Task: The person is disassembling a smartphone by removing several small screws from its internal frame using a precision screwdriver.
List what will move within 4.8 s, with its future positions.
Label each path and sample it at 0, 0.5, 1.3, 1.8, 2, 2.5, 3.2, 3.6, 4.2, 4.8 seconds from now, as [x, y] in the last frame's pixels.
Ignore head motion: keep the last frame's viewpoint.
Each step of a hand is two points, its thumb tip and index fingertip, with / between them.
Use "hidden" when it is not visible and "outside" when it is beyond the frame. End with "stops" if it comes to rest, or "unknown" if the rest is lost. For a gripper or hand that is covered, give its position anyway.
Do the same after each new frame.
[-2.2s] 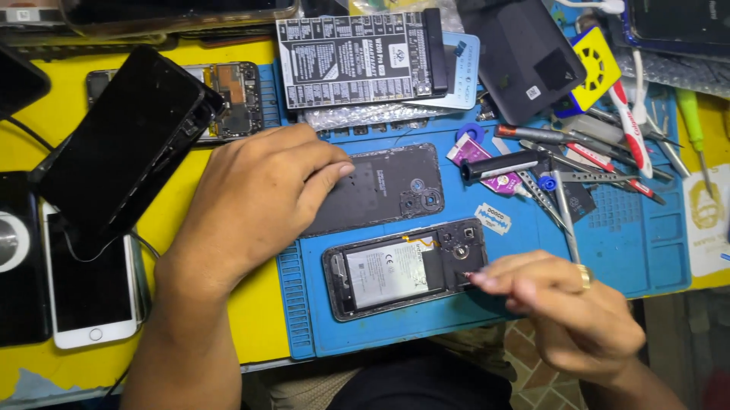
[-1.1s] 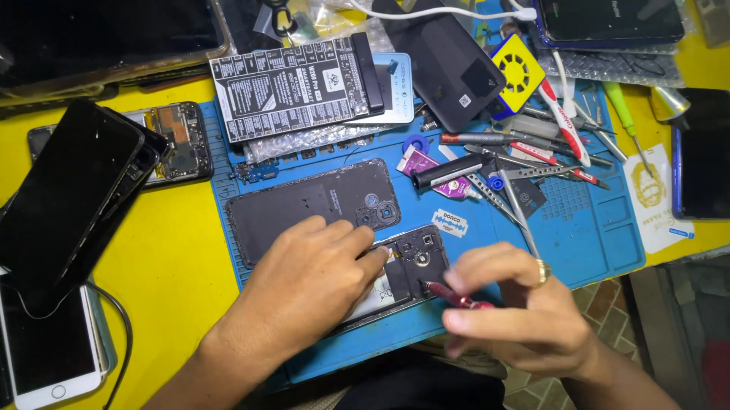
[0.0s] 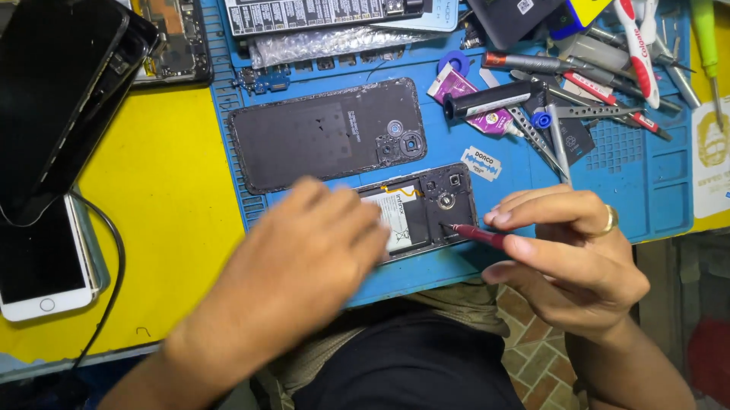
red precision screwdriver: [488, 237] [493, 241] [502, 230] [517, 241] [515, 251] [496, 265] [510, 277] [494, 252] [497, 266] [502, 249]
left hand: [378, 254]/[370, 244] [387, 279]/[395, 254] [424, 207]/[410, 198] [444, 234]/[426, 226] [431, 217]/[424, 211] [343, 156]/[328, 143] [363, 162]/[357, 152] [409, 198]/[397, 188] [436, 243]/[420, 236] [444, 248]/[425, 237]
right hand: [481, 271]/[511, 243] [506, 247]/[511, 233] [488, 262]/[522, 224] [520, 248]/[563, 227] [512, 255]/[548, 231] [481, 281]/[488, 272] [499, 301]/[483, 289] [480, 288]/[487, 257] [497, 288]/[486, 275] [523, 253]/[516, 229]

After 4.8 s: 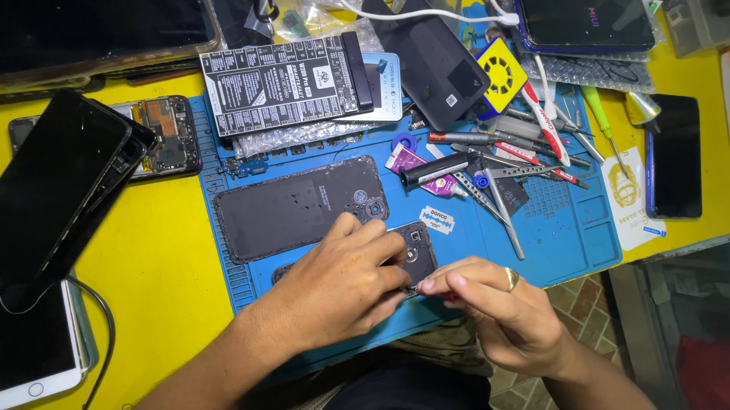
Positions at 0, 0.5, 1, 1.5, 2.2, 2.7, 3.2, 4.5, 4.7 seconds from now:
red precision screwdriver: [449, 297] [482, 295] [479, 304] [458, 297] [454, 293] [460, 297] [467, 309] [470, 273] [462, 273]
left hand: [408, 298]/[392, 289] [405, 291]/[387, 286] [322, 239]/[321, 224] [325, 236]/[322, 226] [389, 306]/[387, 251] [396, 291]/[389, 260] [408, 277]/[390, 275] [431, 277]/[410, 301] [430, 277]/[414, 297]
right hand: [468, 299]/[455, 281] [485, 299]/[493, 277] [470, 316]/[471, 308] [460, 325]/[468, 307] [481, 320]/[460, 280] [462, 312]/[454, 285] [463, 324]/[457, 313] [477, 271]/[482, 255] [459, 279]/[472, 262]

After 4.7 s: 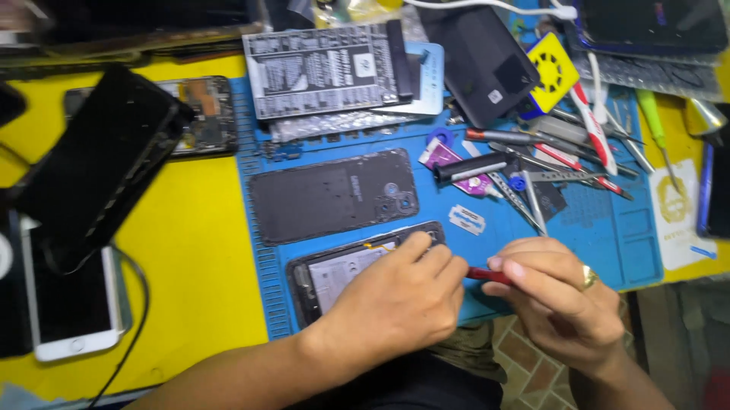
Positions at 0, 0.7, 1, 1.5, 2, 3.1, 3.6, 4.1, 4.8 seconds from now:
red precision screwdriver: [495, 277] [502, 259] [492, 290] [467, 282] [486, 289] [491, 273] [488, 270] [499, 274] [522, 237]
left hand: [459, 278]/[441, 296] [469, 305]/[447, 310] [340, 217]/[335, 222] [302, 191]/[284, 195] [308, 183]/[295, 184] [401, 289]/[405, 268] [403, 288]/[404, 271] [430, 284]/[416, 276] [442, 268]/[433, 286]
right hand: [490, 282]/[508, 267] [510, 266]/[544, 221] [507, 299]/[500, 280] [486, 312]/[466, 295] [494, 313]/[487, 299] [492, 308]/[499, 277] [483, 320]/[500, 275] [512, 278]/[523, 257] [514, 252]/[554, 209]

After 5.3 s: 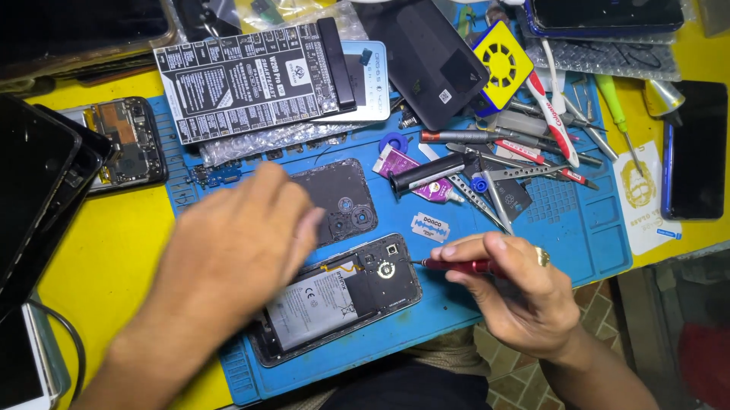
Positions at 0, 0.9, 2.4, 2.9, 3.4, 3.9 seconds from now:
red precision screwdriver: [465, 265] [449, 261] [432, 264] [451, 268] [435, 273] [420, 284]
left hand: [324, 219]/[294, 217] [287, 232]/[281, 223] [366, 296]/[367, 283] [379, 281]/[370, 274] [371, 269]/[371, 258] [358, 261]/[358, 248]
right hand: [455, 277]/[493, 238] [453, 274]/[447, 250] [433, 310]/[446, 264] [460, 267]/[463, 247] [445, 272]/[443, 250] [408, 301]/[414, 288]

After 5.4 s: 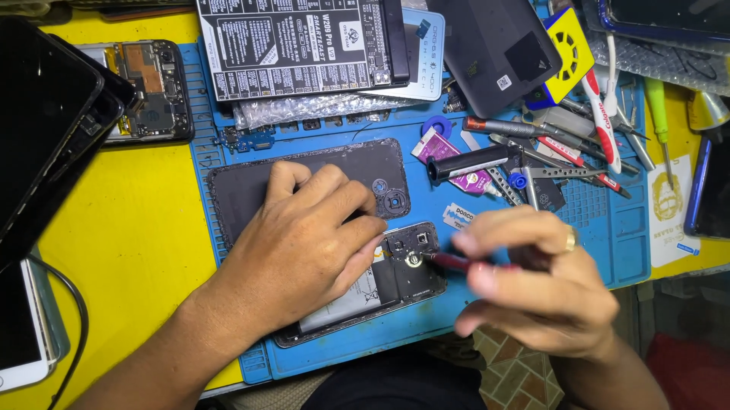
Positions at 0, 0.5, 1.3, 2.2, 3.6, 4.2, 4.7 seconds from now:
red precision screwdriver: [465, 264] [464, 267] [489, 239] [502, 217] [483, 222] [447, 245] [441, 242]
left hand: [379, 237]/[372, 234] [379, 239]/[373, 235] [379, 241]/[374, 234] [407, 232]/[395, 248] [288, 185]/[274, 182] [275, 202]/[279, 194] [263, 178]/[262, 178]
right hand: [478, 293]/[478, 275] [473, 291]/[482, 267] [485, 248]/[520, 200] [498, 227]/[553, 175] [474, 236]/[520, 184] [457, 266]/[461, 246] [454, 268]/[457, 236]

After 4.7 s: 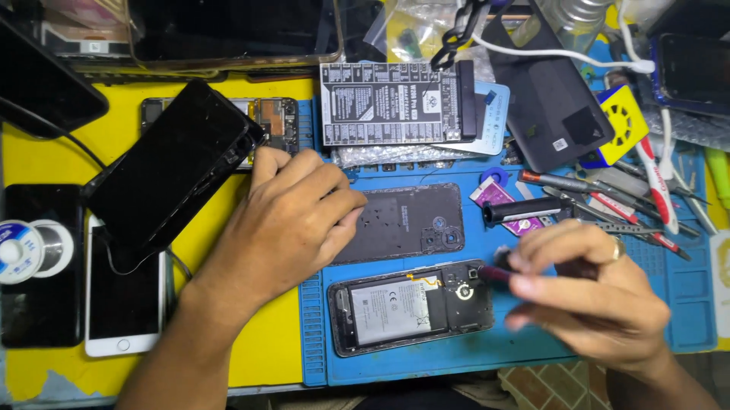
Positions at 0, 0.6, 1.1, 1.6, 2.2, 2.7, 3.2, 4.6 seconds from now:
red precision screwdriver: [504, 277] [517, 268] [523, 266] [537, 273] [555, 286] [571, 301] [560, 301] [569, 288]
left hand: [358, 207]/[358, 207] [361, 208]/[355, 207] [360, 212]/[350, 206] [441, 262]/[428, 259] [485, 274]/[462, 273] [395, 243]/[386, 229] [446, 280]/[435, 271] [380, 358]/[376, 296]
right hand: [514, 302]/[520, 273] [528, 280]/[534, 246] [526, 290]/[548, 245] [514, 301]/[547, 258] [557, 289]/[589, 270] [565, 306]/[607, 281] [564, 308]/[605, 284] [554, 301]/[609, 269]

